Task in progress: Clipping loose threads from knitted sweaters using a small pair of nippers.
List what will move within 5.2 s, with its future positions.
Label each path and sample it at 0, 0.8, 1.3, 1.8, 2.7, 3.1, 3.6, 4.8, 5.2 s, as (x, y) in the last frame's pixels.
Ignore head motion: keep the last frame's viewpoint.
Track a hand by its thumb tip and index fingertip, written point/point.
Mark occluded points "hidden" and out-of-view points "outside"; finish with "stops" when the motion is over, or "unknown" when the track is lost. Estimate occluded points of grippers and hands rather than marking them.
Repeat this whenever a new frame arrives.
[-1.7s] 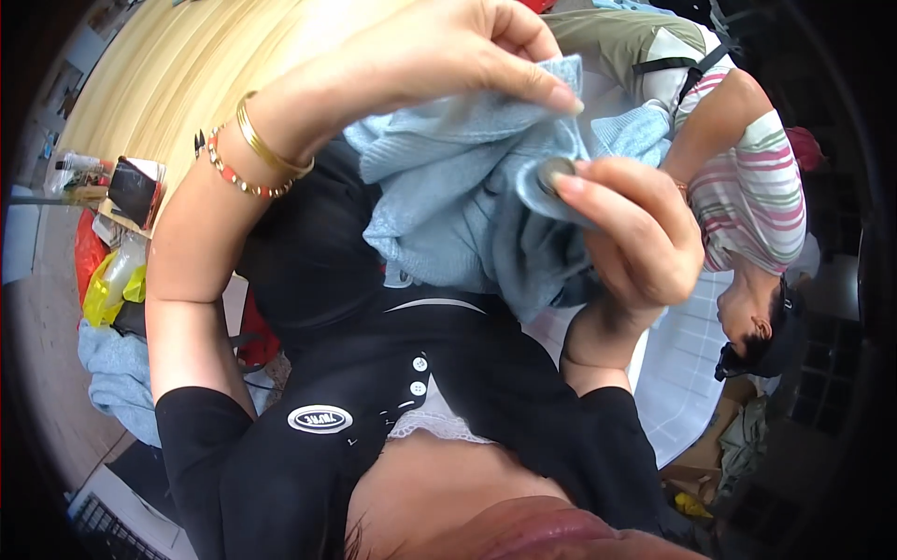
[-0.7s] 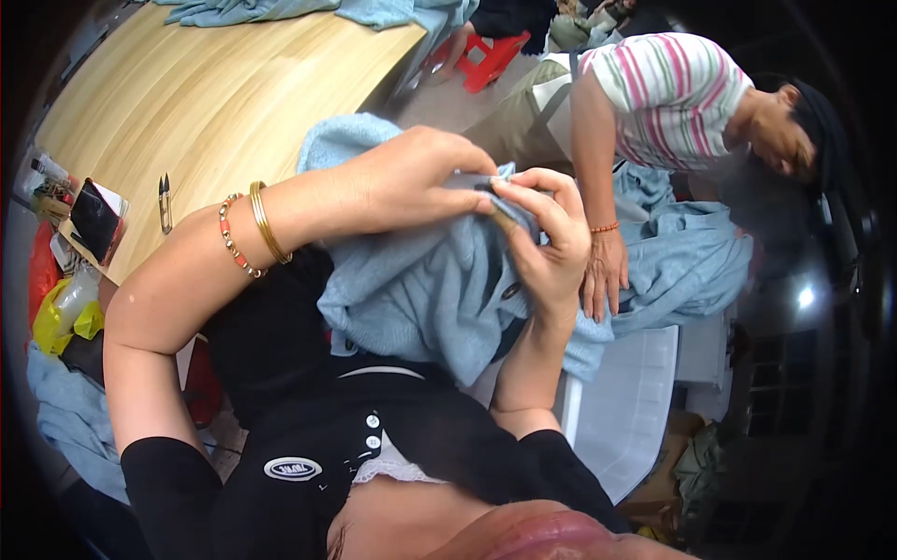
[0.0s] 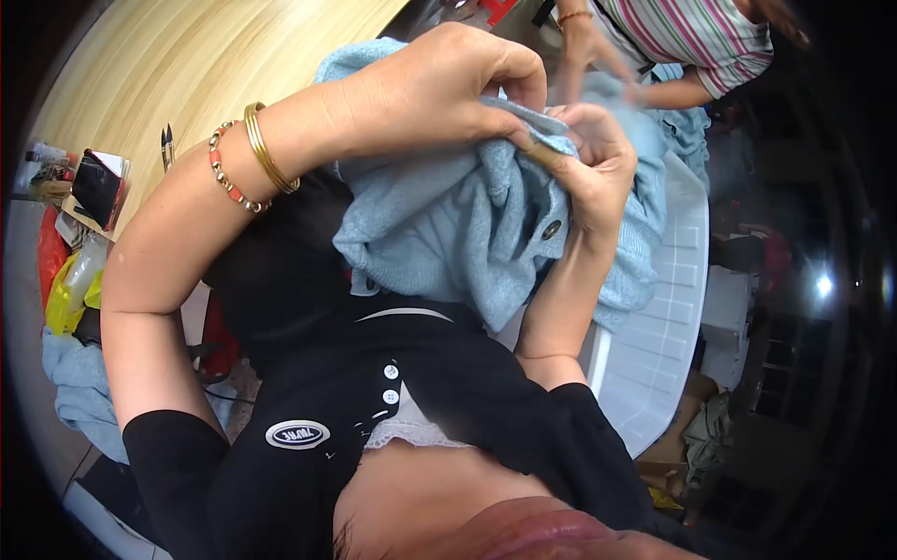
light blue knitted cardigan: (442, 217) (494, 226) (490, 227) (494, 207) (452, 164) (453, 155) (452, 173) (488, 213) (472, 205)
left hand: (518, 133)/(532, 106) (500, 113)/(523, 96) (418, 110)/(410, 99) (366, 71)/(368, 78) (455, 202)/(475, 141) (437, 221)/(451, 161) (403, 212)/(439, 183) (465, 199)/(538, 124) (397, 208)/(482, 137)
right hand: (537, 147)/(558, 115) (529, 138)/(546, 120) (578, 186)/(571, 163) (659, 234)/(669, 220) (526, 209)/(530, 180) (506, 205)/(491, 150) (483, 221)/(478, 188) (669, 555)/outside (556, 26)/(527, 17)

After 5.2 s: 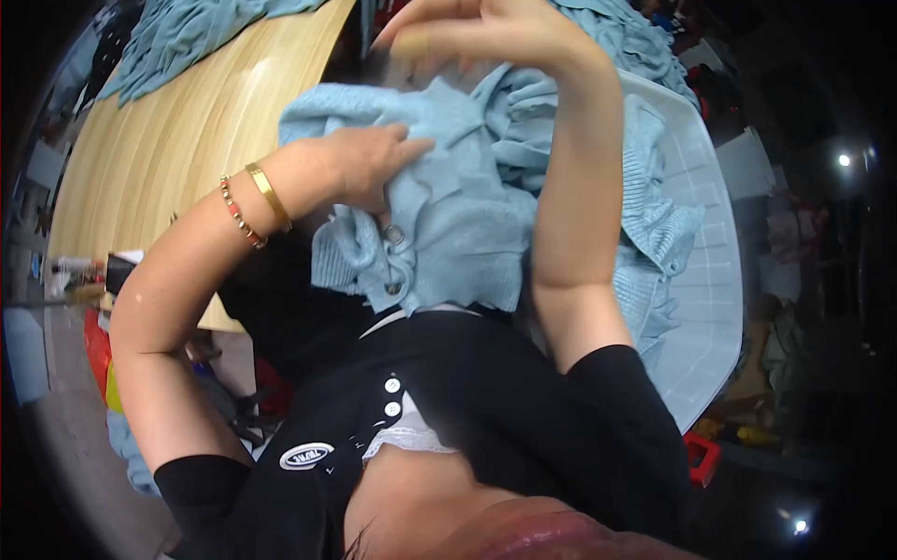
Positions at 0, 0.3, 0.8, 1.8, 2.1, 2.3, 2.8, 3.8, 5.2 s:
light blue knitted cardigan: (435, 203) (416, 195) (404, 197) (305, 84) (313, 197) (396, 144) outside hidden hidden
light blue knitted cardigan: hidden (562, 134) (562, 134) (562, 134) (562, 134) (562, 134) (562, 134) (562, 134) (520, 225)
left hand: (377, 225)/(424, 147) (395, 277)/(369, 217) (409, 259)/(404, 265) (138, 186)/(140, 164) (267, 132)/(252, 117) (499, 40)/(486, 29) outside (412, 112)/(424, 112) (484, 138)/(482, 143)
right hand: (412, 59)/(400, 55) (444, 96)/(436, 105) (421, 176)/(415, 137) unknown

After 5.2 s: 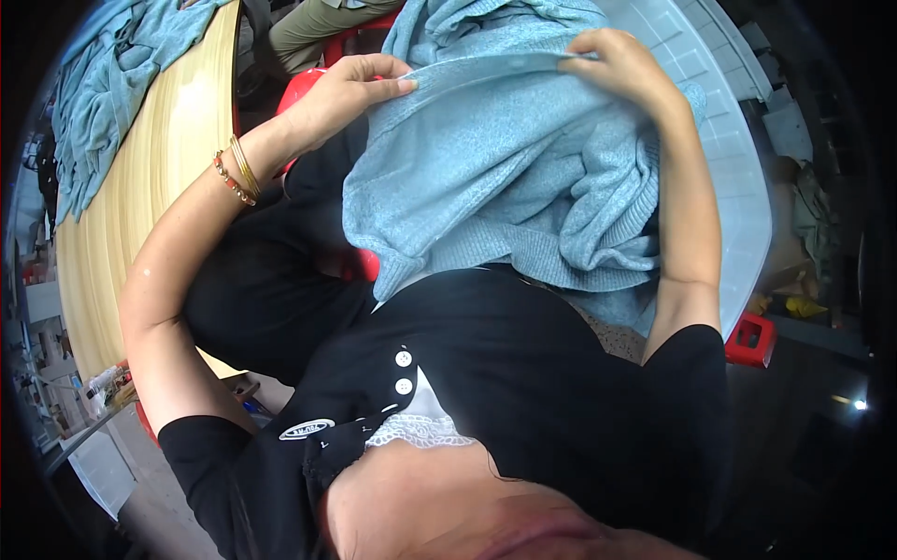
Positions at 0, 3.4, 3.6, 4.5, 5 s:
light blue knitted cardigan: (491, 168) (336, 164) (361, 152) (331, 159) (314, 164)
left hand: (414, 87)/(417, 92) (156, 85)/(168, 71) (215, 67)/(230, 61) (276, 25)/(280, 21) (293, 64)/(300, 71)
right hand: (556, 65)/(556, 50) (379, 83)/(370, 81) (427, 38)/(413, 35) (334, 46)/(298, 43) (357, 138)/(326, 146)

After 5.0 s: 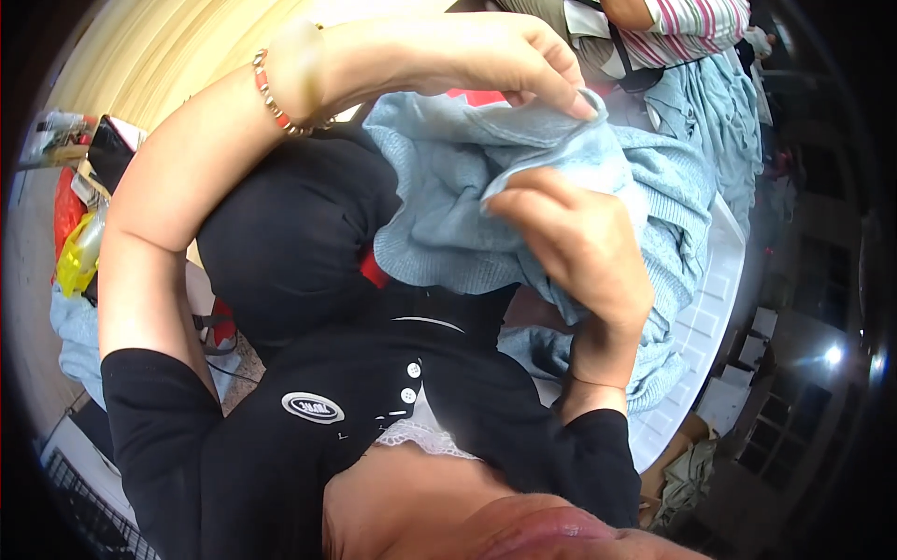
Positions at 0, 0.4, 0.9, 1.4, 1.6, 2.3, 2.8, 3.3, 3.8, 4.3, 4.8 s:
light blue knitted cardigan: (484, 189) (498, 198) (490, 201) (491, 200) (489, 201) (499, 197) (505, 206) stops
left hand: (589, 123)/(571, 121) (605, 103)/(593, 113) (592, 126)/(584, 125) (581, 118)/(571, 119) (563, 145)/(582, 110) (534, 134)/(551, 114) (530, 123)/(538, 108) (534, 132)/(555, 106) (526, 124)/(548, 107) (526, 124)/(546, 104) (534, 135)/(549, 114)
right hand: (539, 219)/(518, 199) (592, 170)/(593, 148) (585, 164)/(579, 142) (579, 150)/(579, 128) (582, 138)/(583, 118) (549, 137)/(573, 101) (545, 139)/(556, 123) (553, 138)/(568, 127) (543, 144)/(559, 122) (546, 147)/(559, 133) (547, 153)/(559, 137)

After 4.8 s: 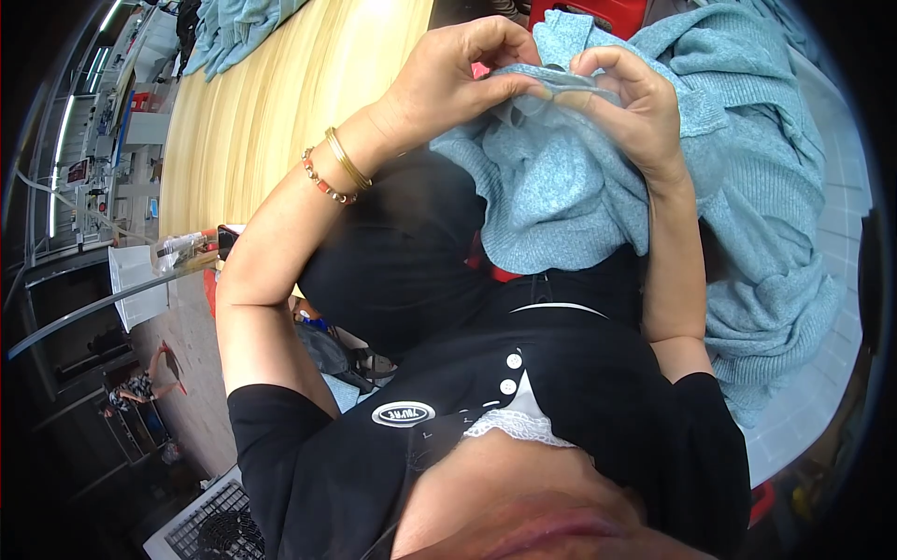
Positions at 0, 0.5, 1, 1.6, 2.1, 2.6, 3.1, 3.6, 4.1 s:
light blue knitted cardigan: (554, 168) (554, 167) (551, 167) (550, 166) (560, 165) (576, 152) (517, 174) (521, 175) (538, 189)
left hand: (534, 88)/(535, 59) (534, 70)/(539, 44) (530, 69)/(539, 44) (528, 54)/(540, 35) (514, 35)/(503, 25) (482, 67)/(479, 72) (520, 21)/(507, 32) (536, 20)/(547, 44) (581, 85)/(559, 21)
right hand: (572, 95)/(570, 74) (567, 86)/(575, 70) (566, 77)/(573, 56) (558, 83)/(573, 60) (652, 92)/(655, 74) (754, 89)/(758, 62) (642, 113)/(596, 80) (600, 70)/(561, 49) (599, 64)/(578, 43)

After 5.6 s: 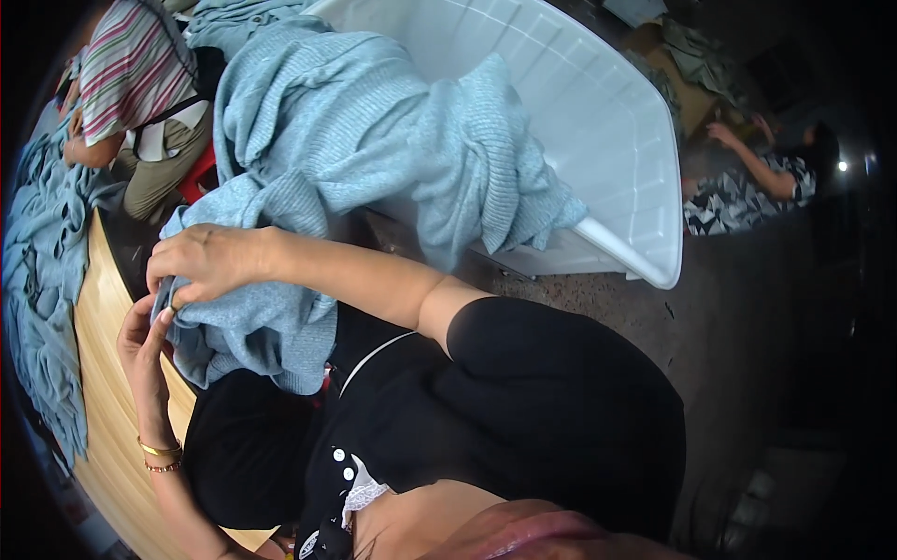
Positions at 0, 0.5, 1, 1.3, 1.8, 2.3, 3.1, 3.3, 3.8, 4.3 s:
light blue knitted cardigan: (252, 294) (259, 293) (258, 295) (253, 298) (235, 327) (241, 307) (211, 342) (211, 378) (218, 363) (225, 354)
left hand: (164, 311)/(163, 297) (171, 313)/(163, 305) (173, 312)/(168, 309) (159, 313)/(160, 308) (165, 296)/(153, 297) (160, 325)/(162, 330) (103, 304)/(118, 328) (109, 293)/(129, 308) (164, 308)/(147, 278) (163, 302)/(149, 276)
right hand: (182, 306)/(165, 291) (190, 316)/(173, 291) (190, 314)/(177, 291) (181, 309)/(173, 290) (187, 272)/(172, 259) (235, 186)/(237, 177) (195, 207)/(177, 209) (172, 327)/(155, 342) (154, 286)/(139, 300) (168, 281)/(137, 273)

